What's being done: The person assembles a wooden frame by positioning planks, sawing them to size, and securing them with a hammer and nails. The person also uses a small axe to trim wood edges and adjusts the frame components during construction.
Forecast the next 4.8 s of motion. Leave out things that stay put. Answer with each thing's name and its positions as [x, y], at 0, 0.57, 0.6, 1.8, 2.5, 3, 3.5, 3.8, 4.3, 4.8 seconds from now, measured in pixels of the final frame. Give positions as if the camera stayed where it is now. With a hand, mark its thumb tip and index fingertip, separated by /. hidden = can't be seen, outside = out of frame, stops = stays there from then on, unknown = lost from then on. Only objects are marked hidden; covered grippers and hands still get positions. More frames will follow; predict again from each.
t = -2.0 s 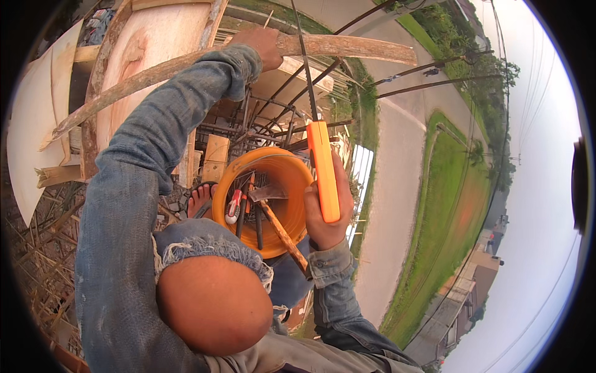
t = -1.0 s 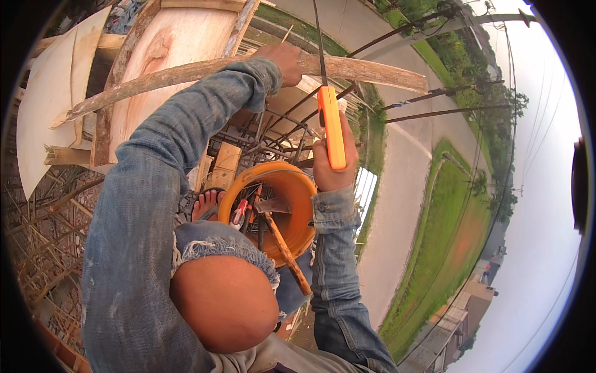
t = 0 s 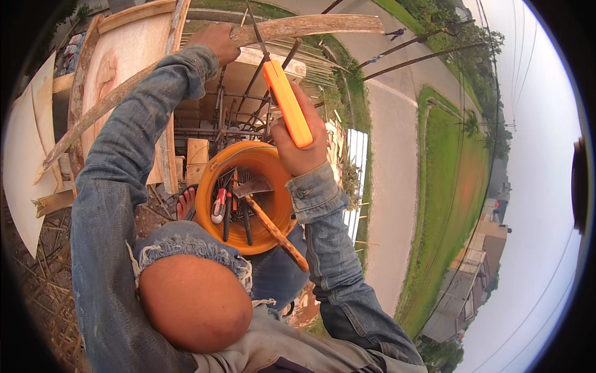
hand saw with orange handle: [274, 71] [271, 96] [280, 124] [281, 93] [289, 147] [290, 158] [299, 165] [267, 59] [279, 82] [270, 70]
long bark-covered wooden plank: [203, 45] [190, 55] [188, 55] [194, 52] [194, 52] [195, 49] [196, 53] [197, 47] stops
right hand: [278, 127]/[294, 88] [279, 158]/[293, 118] [284, 182]/[299, 143] [286, 147]/[298, 113] [289, 199]/[305, 167] [291, 209]/[306, 173] [298, 213]/[312, 179] [268, 118]/[285, 81] [283, 144]/[298, 104] [274, 129]/[290, 92]

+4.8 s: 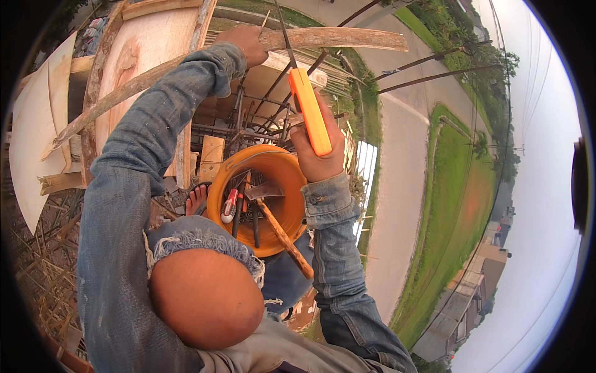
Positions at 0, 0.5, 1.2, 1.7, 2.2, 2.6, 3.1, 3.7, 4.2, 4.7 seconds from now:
hand saw with orange handle: [298, 77] [293, 72] [315, 180] [318, 195] [315, 185] [305, 148] [308, 150] [318, 189] [312, 192] [311, 200]
left hand: [255, 51]/[254, 36] [257, 54]/[253, 39] [265, 57]/[260, 47] [262, 54]/[257, 41] [264, 57]/[260, 42] [257, 56]/[252, 44] [256, 54]/[251, 43] [261, 56]/[256, 45] [261, 54]/[258, 45] [256, 58]/[255, 44]
right hand: [296, 137]/[315, 101] [290, 126]/[308, 93] [307, 217]/[326, 188] [309, 235]/[330, 206] [307, 223]/[328, 194] [301, 201]/[319, 168] [304, 201]/[322, 170] [311, 233]/[330, 204] [304, 230]/[324, 200] [306, 254]/[325, 225]

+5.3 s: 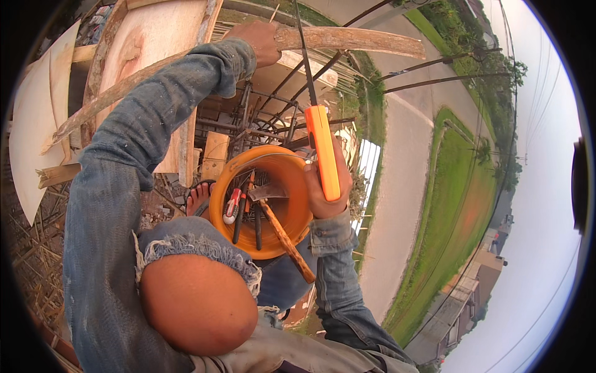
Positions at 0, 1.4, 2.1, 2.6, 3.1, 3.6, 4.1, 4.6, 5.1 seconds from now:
hand saw with orange handle: [316, 114] [308, 98] [314, 95] [304, 108] stops
long bark-covered wooden plank: [231, 43] [226, 45] [225, 47] [226, 55] [221, 56] [225, 56] stops
left hand: [272, 49]/[268, 37] [275, 52]/[263, 42] [274, 54]/[262, 43] [268, 60]/[266, 44] stops
right hand: [310, 168]/[328, 136] [297, 151]/[322, 120] [305, 160]/[330, 115] [291, 166]/[315, 132] stops

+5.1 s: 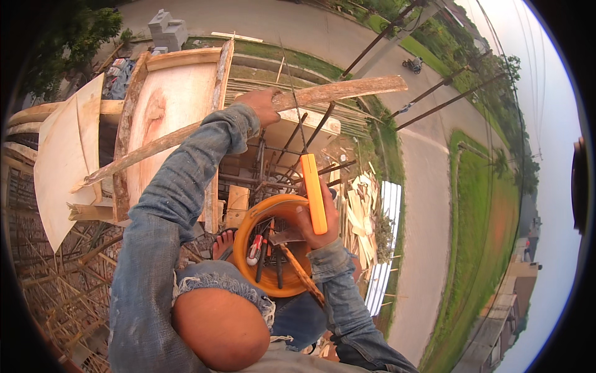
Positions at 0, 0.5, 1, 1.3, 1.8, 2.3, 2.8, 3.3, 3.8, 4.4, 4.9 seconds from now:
hand saw with orange handle: [308, 159] [308, 174] [321, 179] [322, 186] [316, 164] [311, 157] [309, 151] [306, 154] [315, 190] [313, 201] [324, 211]
long bark-covered wooden plank: [237, 112] [235, 111] [239, 112] [230, 116] [232, 117] [227, 118] [226, 117] [230, 114] [231, 108] [239, 117] [242, 112]
left hand: [273, 116]/[274, 94] [268, 112]/[269, 94] [274, 113]/[274, 94] [273, 113]/[273, 94] [272, 114]/[273, 95] [272, 114]/[272, 95] [269, 115]/[269, 95] [268, 113]/[267, 94] [267, 110]/[265, 93] [270, 119]/[269, 96] [280, 112]/[276, 73]
right hand: [301, 209]/[317, 176] [306, 222]/[321, 193] [316, 226]/[329, 201] [316, 235]/[332, 208] [312, 214]/[325, 184] [308, 204]/[323, 179] [306, 204]/[320, 174] [302, 206]/[317, 178] [310, 239]/[325, 208] [307, 244]/[326, 215] [314, 259]/[336, 228]

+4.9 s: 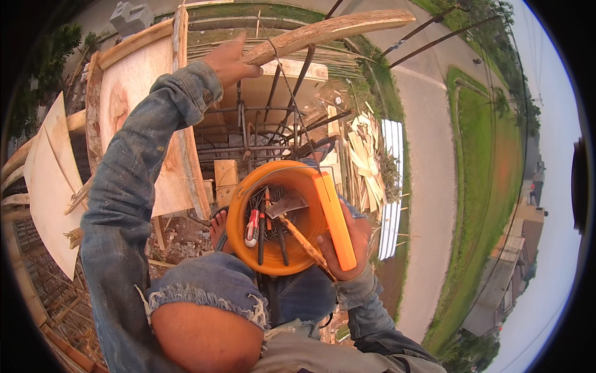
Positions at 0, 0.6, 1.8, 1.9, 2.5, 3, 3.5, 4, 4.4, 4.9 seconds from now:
hand saw with orange handle: [321, 177] [331, 168] [279, 138] [278, 163] [268, 207] [276, 167] [253, 46] [293, 196] [384, 310] [313, 336]
long bark-covered wooden plank: [209, 79] [202, 83] [194, 71] [194, 64] [196, 63] [198, 62] [200, 63] [196, 67] [195, 39] hidden
left hand: [253, 68]/[240, 26] [238, 77]/[228, 54] [234, 58]/[228, 50] [234, 57]/[229, 48] [233, 64]/[223, 52] [231, 60]/[224, 48] [232, 58]/[228, 46] [231, 61]/[226, 49] [217, 47]/[212, 36] unknown
right hand: [318, 234]/[339, 196] [316, 228]/[331, 187] [302, 166]/[311, 124] [313, 188]/[324, 146] [319, 223]/[332, 184] [305, 207]/[319, 167] [264, 97]/[277, 58] [300, 223]/[319, 185] [345, 331]/[372, 321] [271, 361]/[291, 350]

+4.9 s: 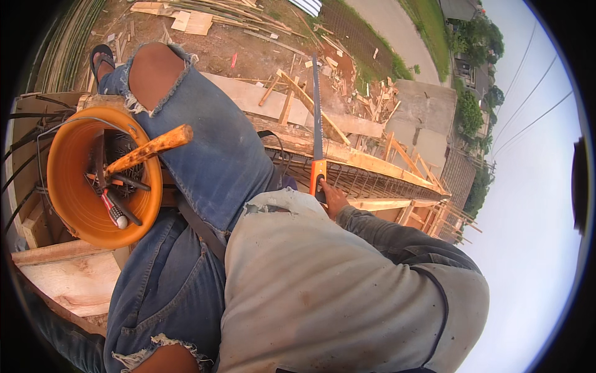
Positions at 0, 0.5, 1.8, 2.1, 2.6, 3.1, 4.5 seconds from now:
hand saw with orange handle: [319, 149] [323, 145] [304, 171] [304, 171] [304, 171] [304, 171] hidden
long bark-covered wooden plank: hidden hidden [55, 267] [48, 271] hidden hidden [144, 339]
right hand: [322, 205]/[322, 179] [326, 193]/[320, 181] unknown

